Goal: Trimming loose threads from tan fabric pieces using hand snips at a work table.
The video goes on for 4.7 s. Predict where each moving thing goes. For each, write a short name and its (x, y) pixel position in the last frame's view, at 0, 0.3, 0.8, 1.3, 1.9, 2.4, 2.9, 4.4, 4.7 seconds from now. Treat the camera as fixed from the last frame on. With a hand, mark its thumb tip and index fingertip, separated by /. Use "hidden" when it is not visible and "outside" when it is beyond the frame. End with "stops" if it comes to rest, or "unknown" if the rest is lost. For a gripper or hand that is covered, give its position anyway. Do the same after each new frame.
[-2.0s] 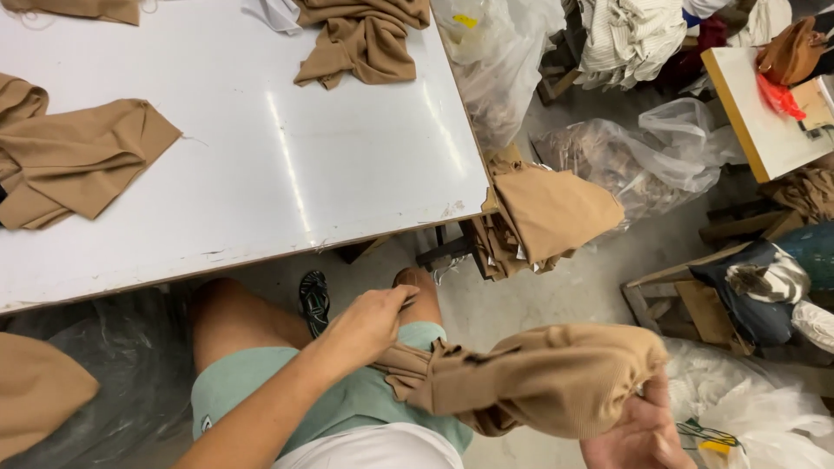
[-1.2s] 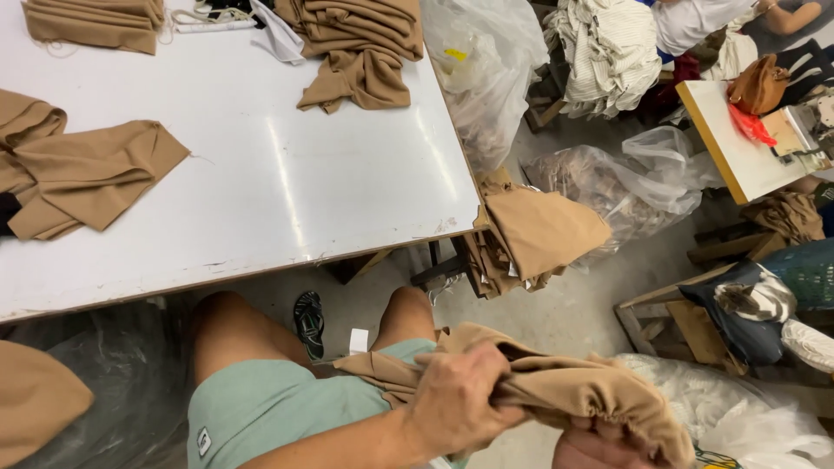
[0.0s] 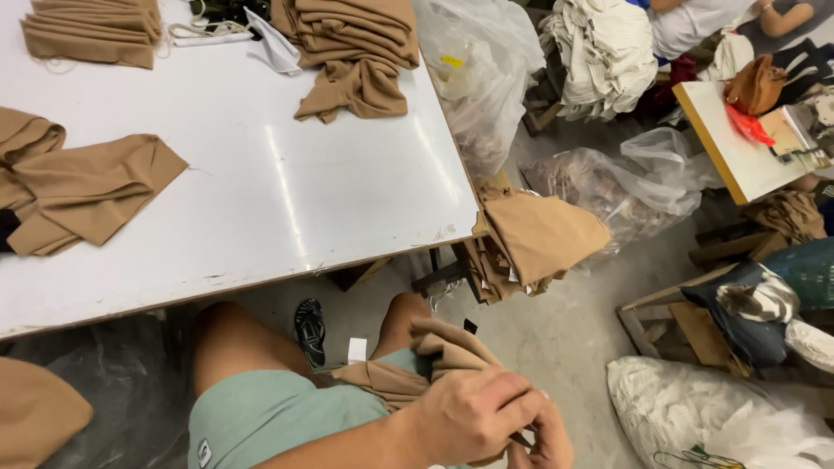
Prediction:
tan fabric piece: (437, 365) (511, 418) (482, 413) (458, 385) (442, 387) (442, 379) (419, 379) stops
blue thread snips: (521, 439) (490, 349) (424, 384) (396, 384) (381, 380) (424, 385) (471, 390) (465, 393) (464, 391)
left hand: (527, 398)/(535, 397) (500, 364)/(505, 342) (431, 390)/(444, 372) (398, 398)/(417, 382) (407, 382)/(409, 388) (411, 345)/(426, 334) (476, 401)/(474, 367) (466, 402)/(467, 369) (464, 401)/(464, 367)
right hand: (519, 434)/(515, 411) (585, 417)/(564, 399) (568, 435)/(570, 432) (555, 394)/(550, 372) (526, 397)/(513, 398) (495, 383)/(490, 375) (494, 392)/(480, 387) (494, 397)/(470, 393) (487, 406)/(470, 400)

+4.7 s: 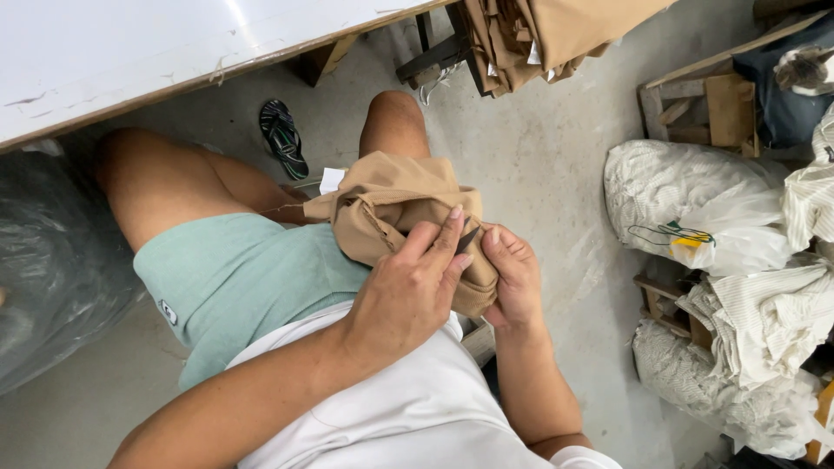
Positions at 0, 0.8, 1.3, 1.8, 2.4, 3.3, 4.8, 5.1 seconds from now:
tan fabric piece: (401, 212) (401, 212) (392, 194) (384, 196) (391, 188) (411, 231) (425, 252) (413, 257)
blue thread snips: (464, 244) (462, 255) (445, 237) (435, 244) (421, 237) (347, 173) outside outside
left hand: (464, 258)/(465, 211) (468, 266)/(473, 218) (456, 237)/(464, 194) (464, 245)/(461, 186) (448, 238)/(445, 191) (376, 158)/(367, 114) (443, 212)/(453, 184) (447, 215)/(427, 215)
right hand: (491, 238)/(469, 231) (468, 251)/(467, 237) (461, 221)/(448, 222) (461, 227)/(448, 225) (459, 224)/(453, 217) (471, 216)/(459, 217) (471, 224)/(467, 223) (448, 218)/(443, 215)

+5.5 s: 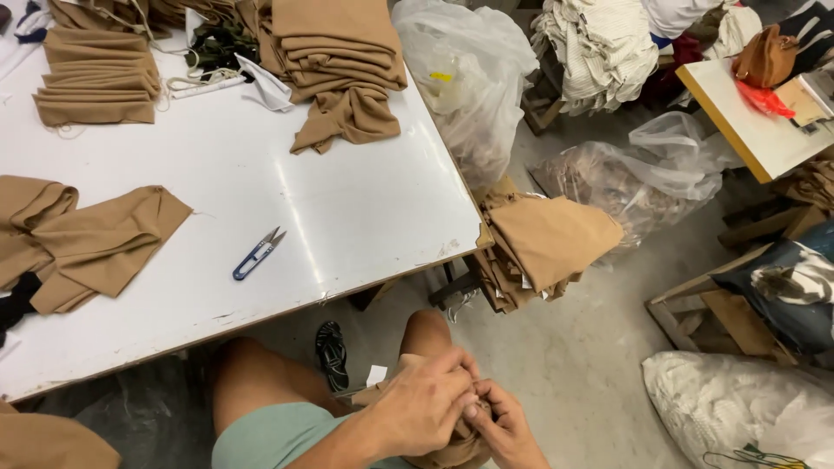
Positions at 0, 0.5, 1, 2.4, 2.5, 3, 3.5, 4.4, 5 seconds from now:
tan fabric piece: (450, 440) (438, 393) (448, 402) (449, 404) (448, 404) (449, 407) (449, 403) (434, 407) (428, 399)
left hand: (472, 394)/(464, 400) (464, 404)/(457, 419) (425, 343)/(430, 343) (443, 354)/(440, 361) (443, 352)/(440, 357) (460, 368)/(449, 376) (481, 386)/(461, 362) (439, 372)/(427, 395) (435, 369)/(433, 392)
right hand: (469, 402)/(466, 404) (480, 411)/(467, 407) (478, 382)/(476, 362) (456, 388)/(454, 378) (457, 388)/(454, 378) (465, 385)/(463, 379) (461, 385)/(459, 379) (441, 407)/(447, 384) (444, 388)/(439, 380)

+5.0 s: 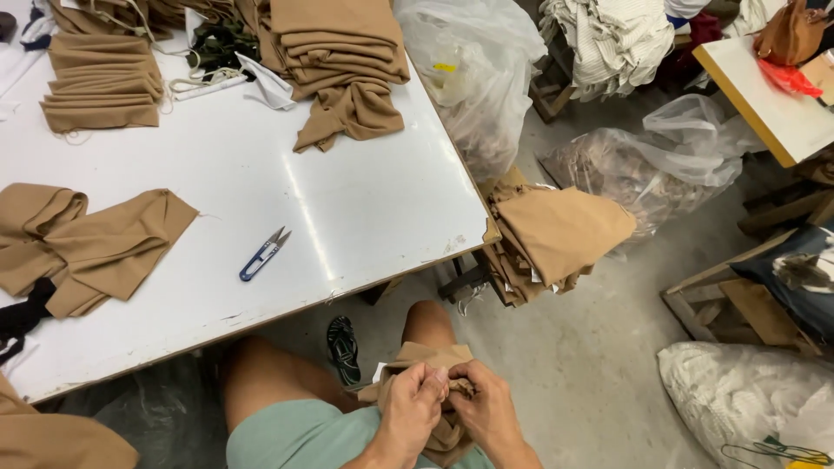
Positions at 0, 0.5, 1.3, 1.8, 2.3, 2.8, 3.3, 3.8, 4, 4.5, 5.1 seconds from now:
tan fabric piece: (437, 397) (426, 375) (441, 398) (447, 404) (447, 405) (447, 411) (452, 403) (453, 410) (447, 410) (450, 419) (434, 397)
left hand: (443, 368)/(441, 391) (459, 378)/(453, 411) (419, 348)/(423, 328) (460, 374)/(456, 359) (454, 371)/(452, 372) (463, 373)/(455, 367) (447, 353)/(445, 365) (453, 368)/(447, 363) (459, 358)/(447, 348) (456, 365)/(445, 369) (469, 393)/(452, 402)
right hand: (452, 386)/(447, 378) (445, 382)/(458, 393) (443, 378)/(456, 343) (444, 382)/(455, 338) (445, 384)/(454, 340) (441, 385)/(452, 339) (480, 377)/(468, 366) (469, 377)/(460, 369) (466, 367)/(452, 360) (458, 378)/(447, 371) (460, 388)/(468, 408)

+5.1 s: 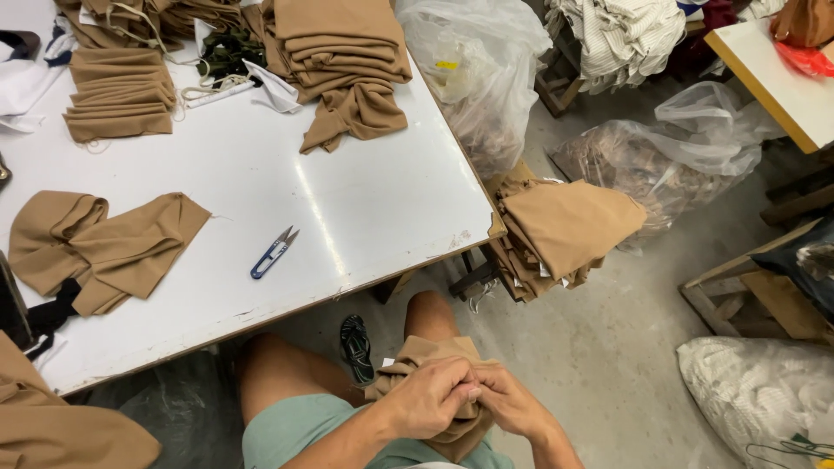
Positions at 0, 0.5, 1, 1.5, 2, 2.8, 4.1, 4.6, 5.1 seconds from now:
tan fabric piece: (440, 391) (444, 399) (439, 393) (446, 391) (460, 386) (468, 397) (479, 376) (477, 377) (480, 384)
left hand: (475, 387)/(459, 395) (471, 371)/(467, 383) (477, 396)/(457, 398) (455, 394)/(437, 401) (385, 357)/(382, 327) (468, 368)/(467, 364) (469, 384)/(466, 360) (333, 362)/(332, 359) (473, 365)/(471, 334)
right hand: (466, 382)/(475, 402) (466, 385)/(470, 396) (473, 392)/(470, 406) (501, 394)/(464, 374) (522, 371)/(507, 369) (502, 352)/(488, 374) (536, 340)/(521, 352) (563, 338)/(546, 353) (533, 347)/(523, 366)

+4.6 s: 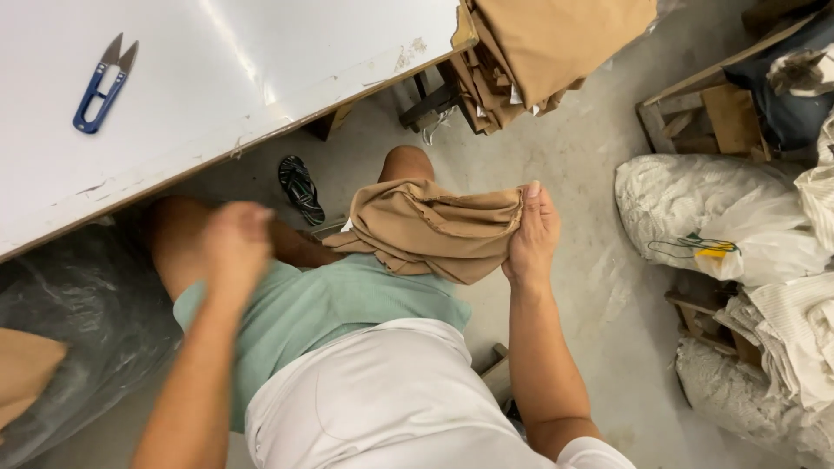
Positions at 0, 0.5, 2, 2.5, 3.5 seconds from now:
tan fabric piece: (437, 232) (440, 241) (440, 221) (446, 228) (414, 234)
left hand: (263, 223)/(262, 219) (433, 225)/(430, 188) (478, 245)/(475, 218) (149, 246)/(149, 242) (283, 225)/(284, 220)
right hand: (539, 185)/(516, 202) (503, 198)/(489, 218) (529, 185)/(504, 199) (565, 189)/(541, 202) (539, 205)/(519, 220)

